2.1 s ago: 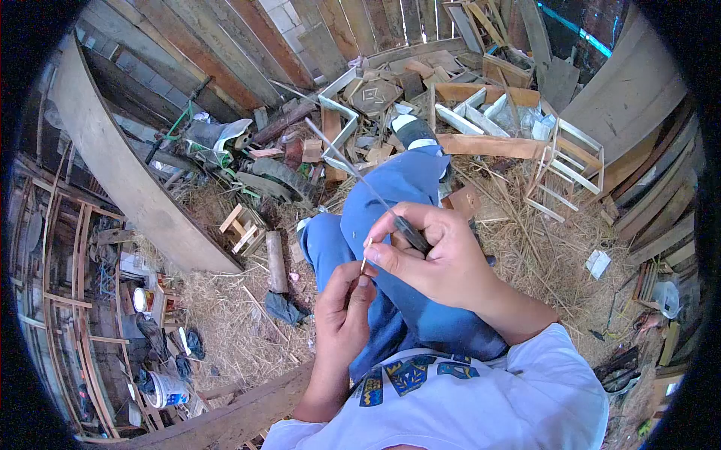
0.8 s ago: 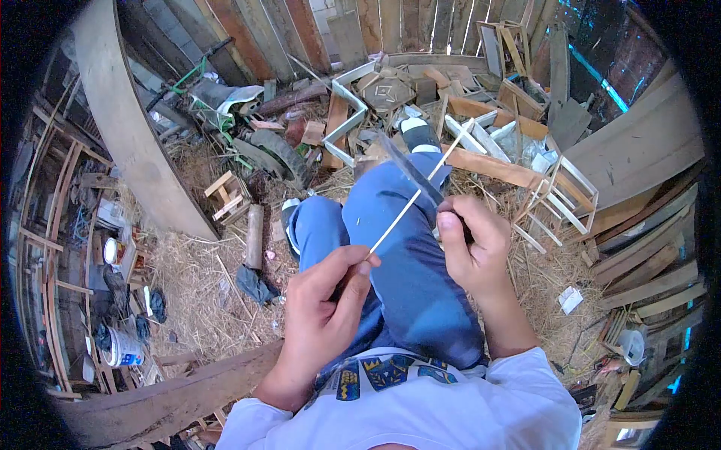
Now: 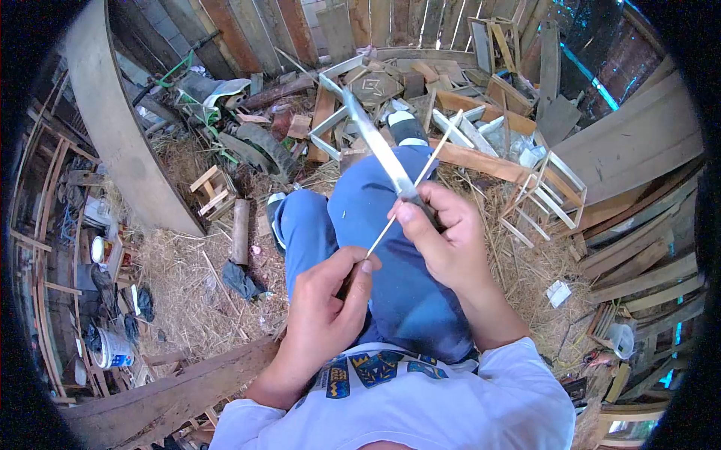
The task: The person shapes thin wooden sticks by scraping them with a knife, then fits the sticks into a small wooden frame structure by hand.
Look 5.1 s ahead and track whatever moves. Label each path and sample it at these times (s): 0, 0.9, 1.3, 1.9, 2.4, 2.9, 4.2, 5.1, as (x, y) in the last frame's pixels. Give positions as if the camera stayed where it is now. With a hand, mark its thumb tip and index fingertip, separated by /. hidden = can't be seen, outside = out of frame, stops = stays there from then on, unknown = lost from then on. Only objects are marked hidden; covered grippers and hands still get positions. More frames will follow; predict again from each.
knife with dark handle: (397, 174) (374, 235) (383, 219) (365, 250) (384, 236) (368, 246) (378, 213) (374, 221)
thin wooden stick: (419, 180) (400, 179) (398, 179) (401, 185) (392, 187) (383, 181) (376, 172) (376, 178)
left hand: (366, 266)/(374, 268) (352, 267)/(365, 271) (353, 271)/(366, 278) (350, 270)/(366, 281) (349, 272)/(362, 295) (345, 265)/(359, 288) (337, 264)/(351, 277) (336, 262)/(352, 281)
right hand: (398, 208)/(395, 209) (393, 244)/(407, 247) (394, 235)/(414, 242) (391, 248)/(413, 254) (389, 258)/(417, 260) (386, 257)/(411, 259) (393, 228)/(412, 238) (390, 237)/(415, 245)

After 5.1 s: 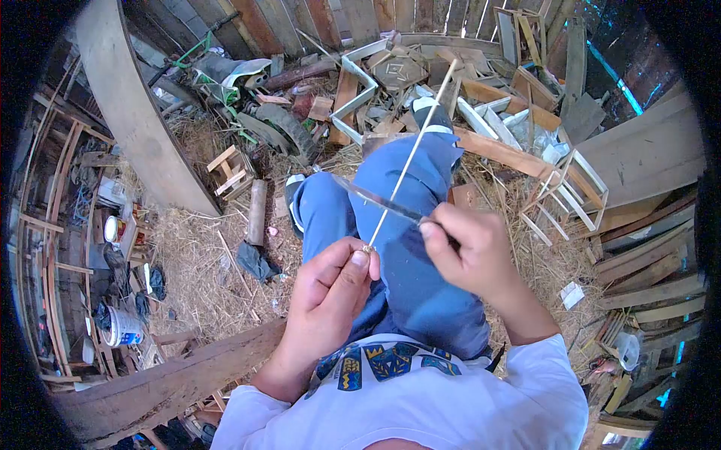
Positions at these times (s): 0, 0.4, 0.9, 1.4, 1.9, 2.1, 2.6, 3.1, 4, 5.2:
knife with dark handle: (402, 210) (390, 221) (392, 210) (389, 218) (380, 235) (401, 200) (398, 205) (395, 214) (398, 205) (399, 197)
thin wooden stick: (408, 164) (411, 163) (407, 165) (406, 166) (413, 166) (408, 166) (415, 164) (419, 165) (420, 169) (424, 173)
left hand: (361, 253)/(376, 273) (360, 254)/(375, 270) (362, 258)/(375, 272) (358, 255)/(370, 264) (352, 254)/(364, 259) (351, 256)/(360, 259) (349, 256)/(357, 252) (355, 256)/(364, 253) (366, 261)/(374, 262) (369, 260)/(377, 256)
right hand: (418, 228)/(443, 238) (409, 239)/(436, 248) (410, 229)/(436, 239) (402, 241)/(432, 251) (405, 235)/(434, 248) (412, 217)/(438, 232) (410, 222)/(435, 235) (409, 230)/(439, 245) (407, 237)/(431, 245) (406, 230)/(434, 242)

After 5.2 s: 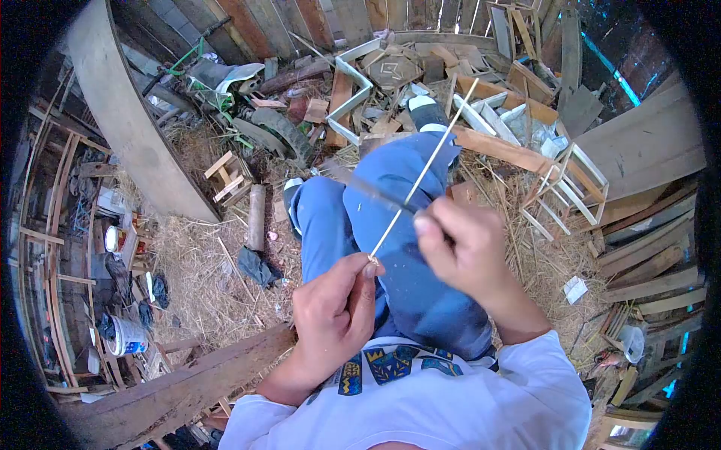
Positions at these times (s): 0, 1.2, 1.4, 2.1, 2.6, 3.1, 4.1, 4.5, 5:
knife with dark handle: (395, 202) (389, 228) (393, 223) (402, 209) (399, 216) (383, 241) (383, 215) (364, 243) (370, 231)
thin wooden stick: (420, 178) (406, 165) (409, 164) (412, 164) (411, 160) (409, 160) (416, 165) (422, 163) (422, 165)
left hand: (367, 268)/(375, 264) (359, 273)/(369, 271) (360, 273)/(370, 271) (361, 275)/(371, 274) (349, 263)/(363, 261) (348, 266)/(354, 258) (349, 264)/(355, 256) (348, 257)/(354, 251) (348, 253)/(356, 249)
right hand: (404, 236)/(433, 247) (402, 246)/(434, 254) (406, 237)/(434, 246) (411, 235)/(442, 246) (418, 231)/(442, 241) (407, 252)/(436, 260) (402, 235)/(431, 245) (384, 254)/(413, 262) (387, 247)/(416, 258)

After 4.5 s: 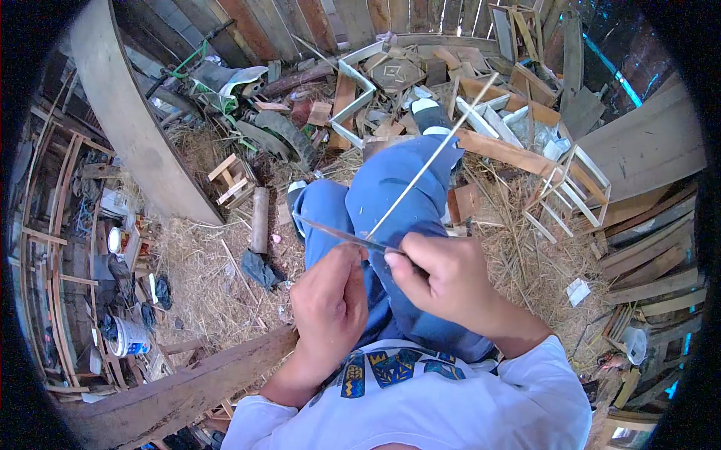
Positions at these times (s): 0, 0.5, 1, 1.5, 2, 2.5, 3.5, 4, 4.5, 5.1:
knife with dark handle: (368, 245) (374, 234) (376, 231) (384, 236) (478, 128) (482, 120) (409, 203) (424, 192) (434, 179) (405, 210)
thin wooden stick: (426, 166) (426, 169) (427, 169) (417, 175) (411, 209) (424, 224) (411, 194) (409, 198) (406, 194) (398, 197)
left hand: (353, 260)/(359, 254) (353, 256)/(360, 252) (360, 258)/(367, 250) (346, 276)/(357, 269) (344, 277)/(354, 269) (361, 265)/(362, 251) (374, 255)/(384, 253) (381, 262)/(389, 262) (366, 263)/(375, 250) (362, 263)/(370, 253)
right hand: (388, 257)/(418, 265) (391, 250)/(421, 260) (393, 246)/(422, 256) (404, 249)/(434, 261) (456, 161)/(459, 169) (469, 153)/(457, 164) (425, 222)/(443, 231) (434, 213)/(450, 225) (442, 205)/(455, 217) (423, 225)/(438, 235)

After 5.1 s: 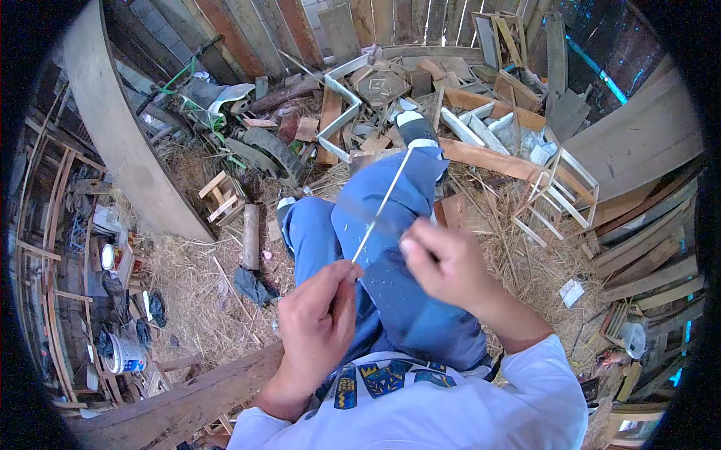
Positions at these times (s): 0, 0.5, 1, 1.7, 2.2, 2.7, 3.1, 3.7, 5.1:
knife with dark handle: (386, 226) (375, 241) (403, 192) (364, 243) (397, 218) (374, 257) (371, 239) (364, 261) (396, 219)
thin wooden stick: (379, 214) (374, 212) (377, 220) (368, 217) (372, 225) (370, 215) (372, 215) (376, 217) (364, 225)
left hand: (347, 279)/(353, 269) (346, 277)/(351, 269) (347, 283)/(353, 273) (347, 276)/(351, 279) (346, 283)/(358, 286) (344, 279)/(354, 279) (347, 276)/(357, 274) (351, 276)/(359, 276) (339, 280)/(348, 284)
right hand: (405, 240)/(420, 249) (395, 244)/(416, 253) (408, 217)/(426, 228) (388, 253)/(395, 238) (406, 251)/(413, 243) (385, 277)/(402, 260) (389, 264)/(408, 252) (390, 271)/(405, 261) (417, 225)/(432, 220)

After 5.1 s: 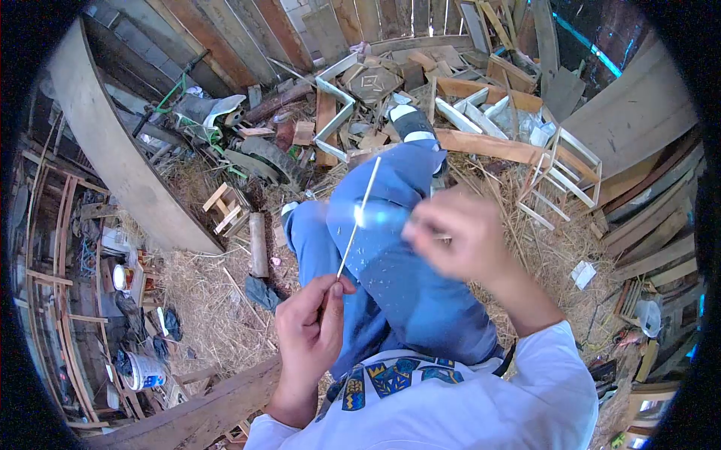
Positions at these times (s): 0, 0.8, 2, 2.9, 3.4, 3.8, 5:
knife with dark handle: (386, 217) (384, 211) (391, 156) (413, 126) (378, 188) (365, 226) (386, 192)
thin wooden stick: (356, 226) (357, 219) (260, 229) (330, 223) (340, 207) (349, 206) (355, 220)
left hand: (336, 283)/(345, 286) (340, 282)/(350, 279) (244, 240)/(241, 231) (320, 264)/(307, 242) (325, 247)/(326, 244) (336, 244)/(347, 244) (340, 259)/(352, 263)
right hand: (408, 221)/(424, 215) (393, 239)/(415, 226) (400, 190)/(401, 211) (395, 168)/(399, 155) (398, 212)/(398, 198) (384, 239)/(392, 222) (409, 206)/(417, 195)

